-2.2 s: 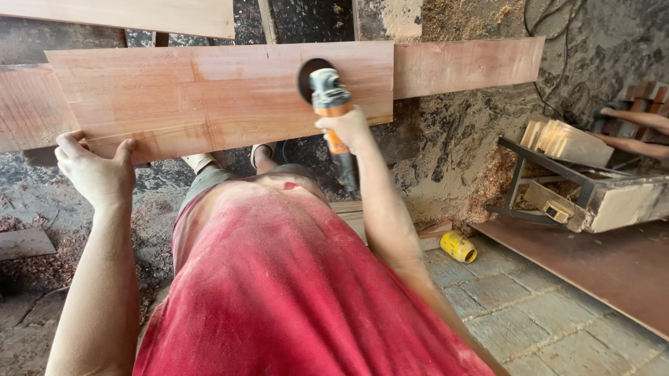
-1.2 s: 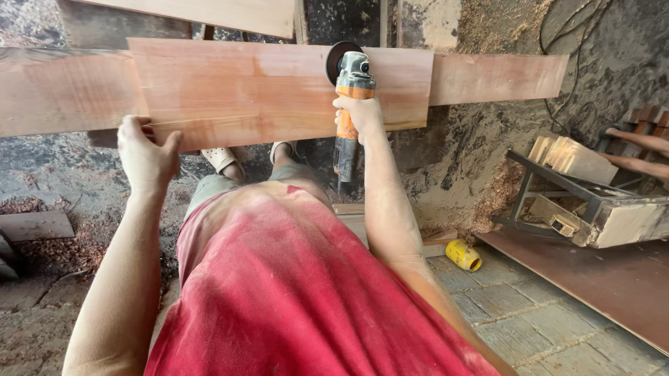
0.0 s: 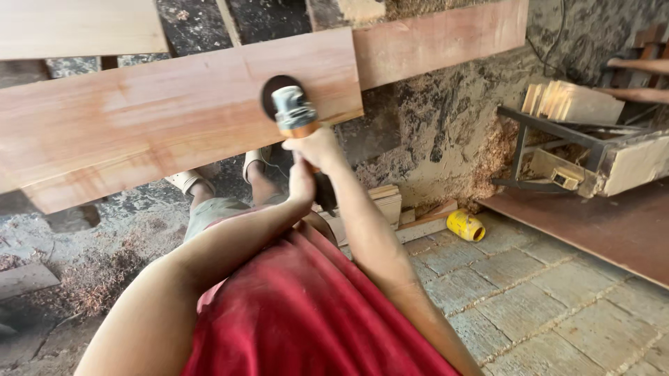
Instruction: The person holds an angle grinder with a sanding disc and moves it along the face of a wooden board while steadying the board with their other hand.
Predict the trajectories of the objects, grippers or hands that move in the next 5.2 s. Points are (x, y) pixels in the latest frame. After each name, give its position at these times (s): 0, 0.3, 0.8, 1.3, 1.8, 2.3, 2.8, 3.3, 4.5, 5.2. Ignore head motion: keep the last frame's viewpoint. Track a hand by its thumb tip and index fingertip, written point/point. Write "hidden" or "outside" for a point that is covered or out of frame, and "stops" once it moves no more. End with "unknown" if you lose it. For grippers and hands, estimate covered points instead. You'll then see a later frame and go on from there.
orange and grey angle grinder: (299, 127) (371, 114) (346, 111) (258, 121) (163, 137) (249, 160) (367, 144) (274, 160) (354, 134) (226, 135)
left hand: (299, 156)/(314, 162) (363, 130)/(367, 144) (336, 131)/(347, 146) (250, 144)/(277, 156) (171, 165)/(211, 166) (250, 187)/(269, 178) (358, 158)/(355, 178) (269, 180)/(287, 190) (342, 151)/(353, 171) (230, 167)/(247, 158)
right hand: (287, 146)/(296, 132) (356, 122)/(359, 118) (328, 120)/(331, 116) (235, 134)/(240, 129) (140, 162)/(151, 155) (231, 184)/(239, 170) (351, 148)/(353, 149) (252, 171)/(258, 169) (337, 144)/(340, 140) (212, 155)/(229, 140)

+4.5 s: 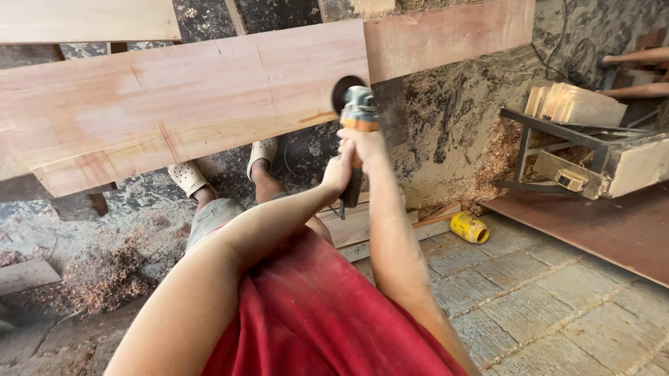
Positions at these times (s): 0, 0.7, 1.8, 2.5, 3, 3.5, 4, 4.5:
orange and grey angle grinder: (359, 125) (231, 124) (230, 102) (93, 124) (102, 145) (166, 153) (141, 161) (148, 168)
left hand: (346, 142)/(357, 163) (235, 157)/(251, 149) (229, 128)/(264, 138) (101, 152)/(162, 153) (121, 172)/(173, 167) (171, 178)/(210, 180) (152, 188)/(188, 181) (163, 191)/(202, 188)
right hand: (341, 135)/(345, 131) (218, 142)/(234, 128) (205, 120)/(208, 112) (69, 148)/(78, 144) (72, 173)/(87, 164) (131, 174)/(142, 164) (107, 186)/(124, 177) (99, 197)/(118, 185)

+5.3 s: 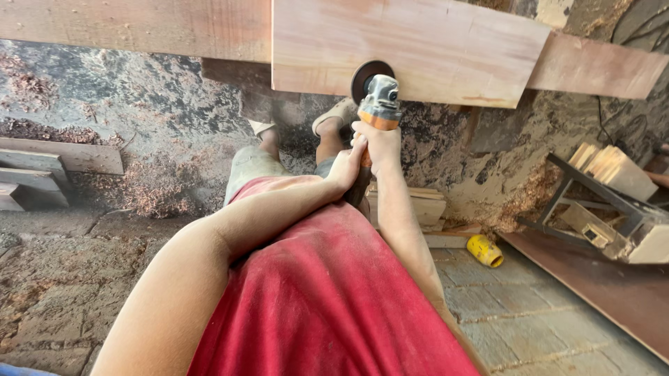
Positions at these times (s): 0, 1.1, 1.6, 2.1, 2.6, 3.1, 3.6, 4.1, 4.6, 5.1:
orange and grey angle grinder: (377, 119) (407, 129) (349, 107) (395, 110) (373, 109) (404, 103) (405, 55) (325, 27) (360, 42) (449, 56)
left hand: (361, 140)/(369, 160) (387, 146)/(388, 166) (333, 132)/(348, 145) (376, 129)/(387, 146) (356, 134)/(361, 128) (384, 120)/(390, 135) (390, 74)/(396, 99) (311, 60)/(332, 84) (345, 77)/(360, 94) (429, 70)/(418, 105)
right hand: (355, 123)/(361, 122) (389, 129)/(393, 125) (336, 114)/(355, 105) (383, 116)/(386, 116) (372, 118)/(383, 114) (390, 110)/(393, 108) (388, 61)/(393, 56) (309, 32)/(320, 32) (352, 52)/(359, 51) (429, 58)/(430, 60)

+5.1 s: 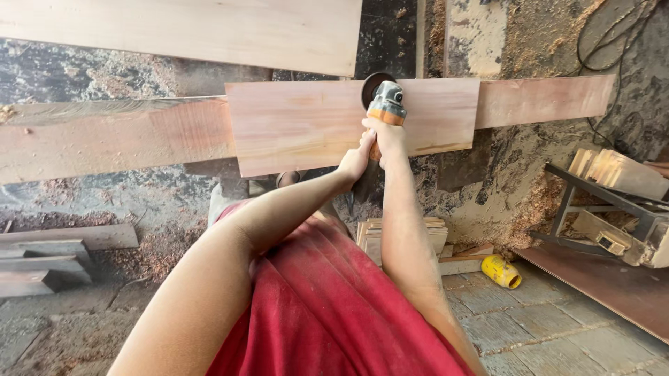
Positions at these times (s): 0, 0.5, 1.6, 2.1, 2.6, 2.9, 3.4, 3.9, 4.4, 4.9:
orange and grey angle grinder: (384, 117) (300, 113) (365, 120) (317, 134) (262, 136) (303, 150) (347, 165) (355, 163) (326, 167) (295, 176)
left hand: (367, 133)/(372, 159) (289, 134)/(314, 149) (353, 136)/(362, 159) (306, 155)/(325, 169) (256, 161)/(281, 161) (296, 171)/(314, 174) (334, 175)/(346, 181) (335, 174)/(344, 185) (311, 181)/(327, 189) (285, 193)/(304, 194)
right hand: (363, 124)/(366, 125) (279, 121)/(284, 115) (345, 130)/(349, 126) (297, 143)/(302, 136) (245, 153)/(255, 146) (288, 167)/(292, 157) (332, 170)/(335, 160) (334, 166)/(337, 164) (305, 173)/(310, 169) (273, 192)/(278, 183)

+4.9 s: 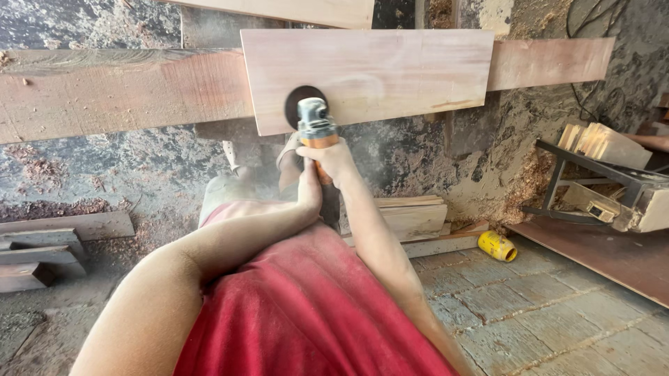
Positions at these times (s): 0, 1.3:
orange and grey angle grinder: (319, 140) (375, 151)
left hand: (307, 159)/(323, 164) (355, 165)/(365, 177)
right hand: (300, 152)/(304, 144) (357, 156)/(360, 152)

